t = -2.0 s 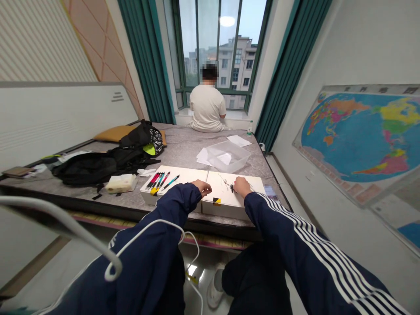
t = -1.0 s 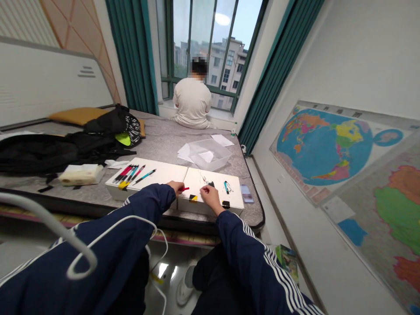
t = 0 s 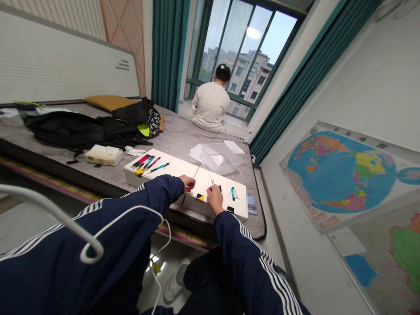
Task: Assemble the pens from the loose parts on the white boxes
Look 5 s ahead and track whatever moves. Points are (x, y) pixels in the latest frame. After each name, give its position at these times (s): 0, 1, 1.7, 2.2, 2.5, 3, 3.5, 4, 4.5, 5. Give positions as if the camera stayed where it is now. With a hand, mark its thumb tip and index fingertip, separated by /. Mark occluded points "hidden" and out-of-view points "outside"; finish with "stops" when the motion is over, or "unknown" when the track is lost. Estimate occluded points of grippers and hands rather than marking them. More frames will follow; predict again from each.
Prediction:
red pen barrel: (190, 186) (192, 182) (191, 186) (189, 187) (188, 187) (184, 187) (180, 185) (188, 180) (188, 184) (189, 184)
left hand: (189, 190)/(192, 189) (192, 184)/(194, 185) (192, 191)/(191, 188) (190, 191)/(188, 190) (190, 191)/(188, 190) (185, 192)/(182, 191) (181, 188)/(179, 188) (190, 183)/(193, 179) (189, 185)/(194, 182) (188, 185)/(192, 185)
right hand: (209, 190)/(209, 191) (214, 187)/(213, 185) (212, 185)/(214, 188) (211, 181)/(212, 180) (209, 180)/(210, 180) (204, 176)/(205, 172) (198, 175)/(199, 173) (195, 181)/(194, 184) (195, 182)/(193, 185) (195, 185)/(192, 187)

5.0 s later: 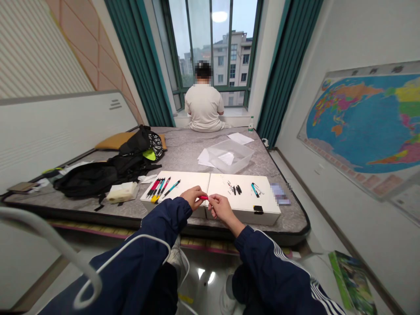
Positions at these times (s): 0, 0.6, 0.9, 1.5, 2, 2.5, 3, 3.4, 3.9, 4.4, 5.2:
thin pen refill: (209, 198) (212, 197) (213, 198) (216, 200) (218, 202) (220, 204) (215, 206) (212, 203) hidden hidden hidden
left hand: (204, 199)/(207, 197) (208, 198)/(207, 199) (209, 201)/(206, 202) (209, 202)/(210, 201) (211, 202)/(216, 195) (211, 196)/(214, 187) (211, 196)/(213, 184) (210, 196)/(212, 184) (204, 194)/(210, 183) (206, 195)/(210, 185) (205, 207)/(204, 208)
right hand: (210, 197)/(209, 200) (214, 198)/(211, 195) (210, 200)/(207, 197) (213, 202)/(209, 201) (223, 199)/(219, 200) (226, 202)/(224, 200) (220, 204)/(220, 201) (218, 201)/(215, 198) (209, 198)/(205, 195) (206, 198)/(203, 195) (204, 205)/(208, 204)

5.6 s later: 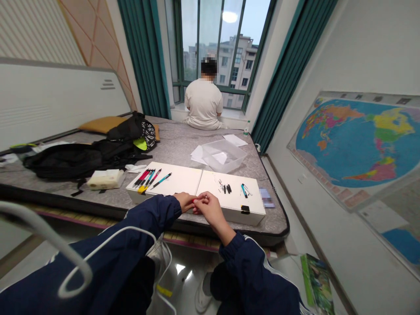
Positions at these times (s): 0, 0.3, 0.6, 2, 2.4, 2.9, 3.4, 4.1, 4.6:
black pen grip: hidden hidden hidden hidden hidden hidden (208, 189) (200, 198) (199, 198)
left hand: (196, 205)/(196, 203) (197, 204)/(198, 203) (197, 207)/(196, 208) (193, 205)/(200, 206) (193, 209)/(198, 208) (194, 208)/(200, 208) (197, 198)/(199, 196) (196, 198)/(197, 196) (195, 196)/(194, 195)
right hand: (194, 200)/(198, 199) (195, 201)/(194, 200) (195, 204)/(194, 204) (227, 190)/(226, 189) (226, 187)/(227, 183) (223, 189)/(225, 184) (208, 187)/(208, 183) (202, 195)/(206, 194) (219, 194)/(219, 193)

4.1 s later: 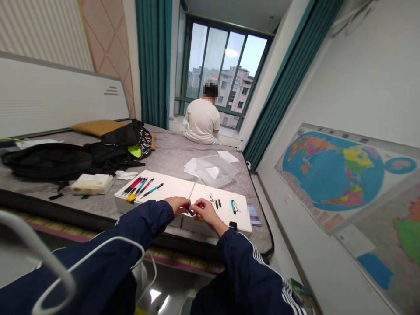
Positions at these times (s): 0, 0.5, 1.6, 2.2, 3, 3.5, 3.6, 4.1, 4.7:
red pen barrel: (186, 207) (184, 206) (184, 205) (181, 200) (184, 202) (188, 204) (189, 205) (189, 209) (194, 201)
black pen grip: (191, 211) (190, 210) (192, 209) (189, 205) (193, 205) (196, 206) (196, 207) (195, 213) (198, 205)
left hand: (187, 211)/(188, 209) (185, 208)/(185, 207) (188, 208)/(187, 206) (185, 206)/(185, 202) (190, 205)/(189, 202) (194, 210)/(192, 207) (195, 211)/(192, 208) (195, 218)/(193, 215) (197, 207)/(197, 206)
right hand: (193, 208)/(197, 207) (209, 208)/(209, 208) (212, 206)/(212, 204) (210, 203)/(208, 204) (202, 206)/(201, 205) (202, 205)/(200, 204) (201, 205)/(199, 203) (197, 210)/(197, 211) (215, 198)/(214, 200)

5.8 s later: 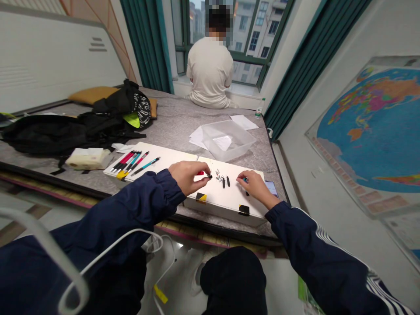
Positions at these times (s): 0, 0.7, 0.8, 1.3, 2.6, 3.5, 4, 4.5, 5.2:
red pen barrel: (201, 173) (194, 175) (196, 179) (198, 180) (192, 186) (188, 182) (186, 177) (188, 178) (185, 177)
black pen grip: (209, 177) (200, 179) (202, 182) (203, 185) (197, 191) (193, 186) (191, 180) stops
left hand: (207, 179)/(209, 174) (200, 182)/(200, 178) (201, 186)/(201, 182) (201, 188)/(201, 184) (194, 197)/(196, 192) (190, 190)/(191, 187) (191, 184)/(192, 181) (195, 184)/(195, 181) (190, 183)/(191, 180)
right hand: (239, 180)/(238, 180) (234, 181)/(232, 180) (232, 180)/(229, 179) (215, 169)/(216, 167) (214, 166)/(217, 162) (220, 158)/(222, 157) (224, 169)/(223, 166) (202, 178)/(203, 176) (199, 172)/(194, 170)

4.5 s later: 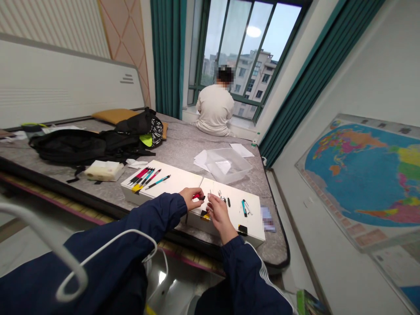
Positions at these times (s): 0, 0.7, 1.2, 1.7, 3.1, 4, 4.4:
black pen grip: (202, 198) (201, 196) (199, 198) (200, 198) (202, 196) (209, 198) (215, 203)
left hand: (203, 202)/(202, 199) (198, 200)/(199, 197) (197, 201)/(198, 199) (196, 203)/(198, 200) (203, 200)/(203, 198) (203, 197)/(202, 198) (207, 194)/(212, 194)
right hand: (208, 196)/(209, 195) (209, 190)/(204, 188) (206, 193)/(201, 190) (204, 196)/(199, 195) (209, 191)/(207, 191) (212, 193)/(212, 193) (219, 198)/(219, 198)

